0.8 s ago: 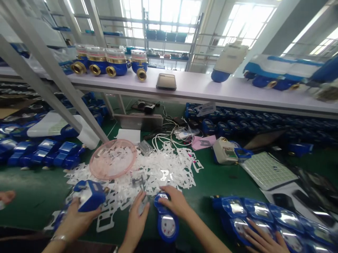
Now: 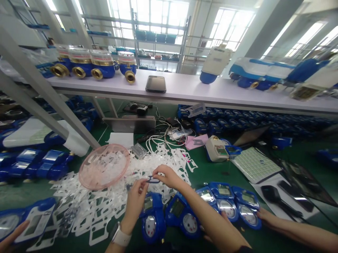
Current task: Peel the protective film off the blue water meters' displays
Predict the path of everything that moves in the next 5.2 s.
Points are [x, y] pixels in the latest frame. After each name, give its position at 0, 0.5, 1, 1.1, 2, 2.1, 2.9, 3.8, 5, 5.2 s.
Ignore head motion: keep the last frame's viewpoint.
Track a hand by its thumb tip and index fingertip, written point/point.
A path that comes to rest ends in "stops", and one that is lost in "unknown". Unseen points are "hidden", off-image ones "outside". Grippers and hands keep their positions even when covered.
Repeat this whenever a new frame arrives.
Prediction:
white display faceplate sticker: [151, 180] [146, 205] [150, 211] [150, 211] [170, 188] [173, 184] [154, 202] [149, 208] stops
white sticker backing film: hidden hidden hidden hidden [151, 203] [136, 187] hidden hidden hidden hidden
left hand: [148, 183]/[148, 180] [145, 201]/[144, 207] [150, 209]/[149, 208] [150, 209]/[148, 208] [142, 203]/[140, 208] [143, 196]/[137, 188] [142, 212]/[136, 194] [147, 223]/[140, 199] [144, 216]/[140, 200] [144, 216]/[140, 200]
right hand: [154, 176]/[153, 176] [146, 210]/[145, 201] [148, 215]/[147, 207] [147, 215]/[147, 207] [181, 177]/[180, 181] [183, 181]/[181, 183] [168, 202]/[168, 206] [160, 208]/[160, 209] [157, 205]/[159, 209] [155, 204]/[159, 208]

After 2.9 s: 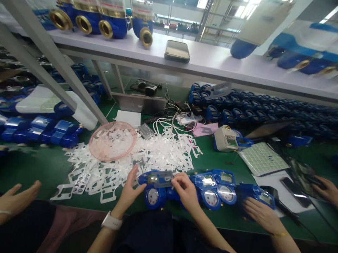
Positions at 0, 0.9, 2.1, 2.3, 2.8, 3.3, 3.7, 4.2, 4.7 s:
blue water meter: [154, 190] [155, 192] [155, 192] [154, 192] [154, 192] [141, 192] [103, 179] stops
blue water meter: [177, 190] [177, 190] [177, 190] [177, 190] [177, 190] [181, 199] [181, 199] [161, 192] [162, 191]
white display faceplate sticker: [160, 179] [154, 182] [154, 181] [153, 182] [153, 181] [142, 181] [127, 180] [105, 179] [80, 179]
left hand: [147, 185]/[141, 170] [150, 194]/[145, 174] [148, 188]/[145, 175] [148, 188]/[145, 175] [148, 188]/[143, 175] [134, 187]/[132, 182] [94, 172]/[93, 171] [158, 188]/[150, 173] [159, 186]/[152, 175]
right hand: [172, 180]/[172, 184] [163, 184]/[163, 185] [161, 181]/[162, 184] [159, 180]/[162, 184] [159, 182]/[163, 182] [168, 190]/[163, 173] [178, 200]/[167, 184] [162, 187]/[161, 171] [188, 151]/[185, 142]

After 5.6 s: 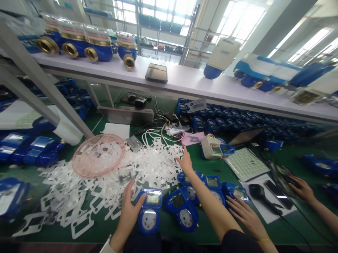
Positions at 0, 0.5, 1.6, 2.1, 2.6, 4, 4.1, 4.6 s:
blue water meter: [150, 211] [143, 210] [146, 212] [146, 209] stops
white display faceplate sticker: hidden hidden [157, 204] [149, 219] [150, 234] [146, 208] [160, 192] [148, 207]
white sticker backing film: hidden hidden hidden hidden [150, 237] [122, 200] [124, 199] hidden
left hand: [141, 194]/[134, 181] [139, 198]/[136, 190] [142, 216]/[132, 192] [149, 227]/[157, 217] [148, 219]/[151, 230] [114, 196]/[120, 190] [116, 196]/[123, 191] [145, 219]/[148, 201]
right hand: [177, 158]/[176, 150] [164, 161]/[163, 155] [160, 191]/[160, 188] unknown

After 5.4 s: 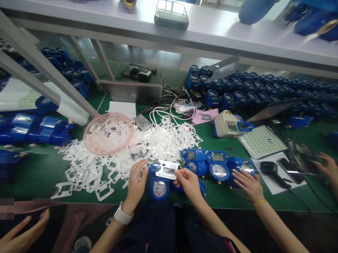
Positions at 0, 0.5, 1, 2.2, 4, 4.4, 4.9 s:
blue water meter: [192, 185] [192, 185] [192, 185] [192, 185] [170, 184] [161, 183] [161, 183]
left hand: [147, 169]/[148, 161] [152, 168]/[154, 162] [156, 173]/[154, 162] [156, 176]/[149, 165] [140, 176]/[126, 168] [159, 181]/[152, 170] [159, 182]/[151, 170]
right hand: [174, 170]/[175, 175] [169, 172]/[171, 176] [169, 172]/[171, 177] [167, 181]/[170, 165] [170, 183]/[169, 164] [175, 145]/[175, 143] [174, 146]/[175, 145]

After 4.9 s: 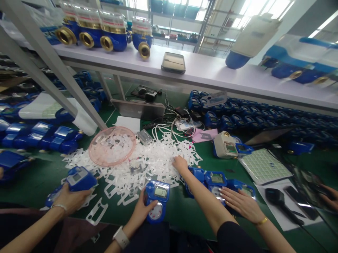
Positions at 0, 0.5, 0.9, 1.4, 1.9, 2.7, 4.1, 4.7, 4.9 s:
white display faceplate sticker: hidden [165, 189] [166, 219] [165, 230] [163, 220] [161, 221] [151, 207] [159, 195] [163, 190]
white sticker backing film: hidden hidden [166, 221] [165, 232] [163, 222] [161, 223] [129, 187] hidden hidden
left hand: [155, 200]/[149, 186] [157, 195]/[164, 180] [167, 208]/[170, 219] [168, 219]/[171, 225] [161, 211]/[167, 216] [163, 210]/[167, 216] [124, 182]/[133, 177] [157, 208]/[155, 183] [147, 183]/[149, 175]
right hand: [174, 163]/[175, 161] [165, 175]/[166, 175] [161, 206]/[163, 211] [160, 222]/[156, 215] [161, 205]/[161, 206] [161, 211]/[157, 208] [163, 205]/[162, 206] [165, 197]/[166, 201] [170, 195]/[171, 199]

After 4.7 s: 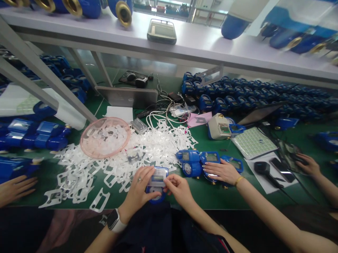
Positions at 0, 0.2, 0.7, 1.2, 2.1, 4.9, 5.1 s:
blue water meter: [157, 185] [157, 185] [156, 184] [156, 184] [156, 184] [91, 179] [91, 179]
blue water meter: [189, 163] [189, 163] [189, 163] [189, 163] [189, 163] [157, 170] [158, 178]
left hand: [157, 191]/[154, 168] [145, 170]/[147, 162] [149, 171]/[151, 165] [153, 176]/[151, 166] [153, 177]/[151, 165] [153, 176]/[146, 165] [156, 177]/[147, 168]
right hand: [164, 180]/[165, 183] [169, 177]/[170, 181] [165, 177]/[167, 181] [165, 177]/[167, 181] [163, 176]/[167, 179] [153, 163]/[154, 157] [165, 178]/[163, 162]

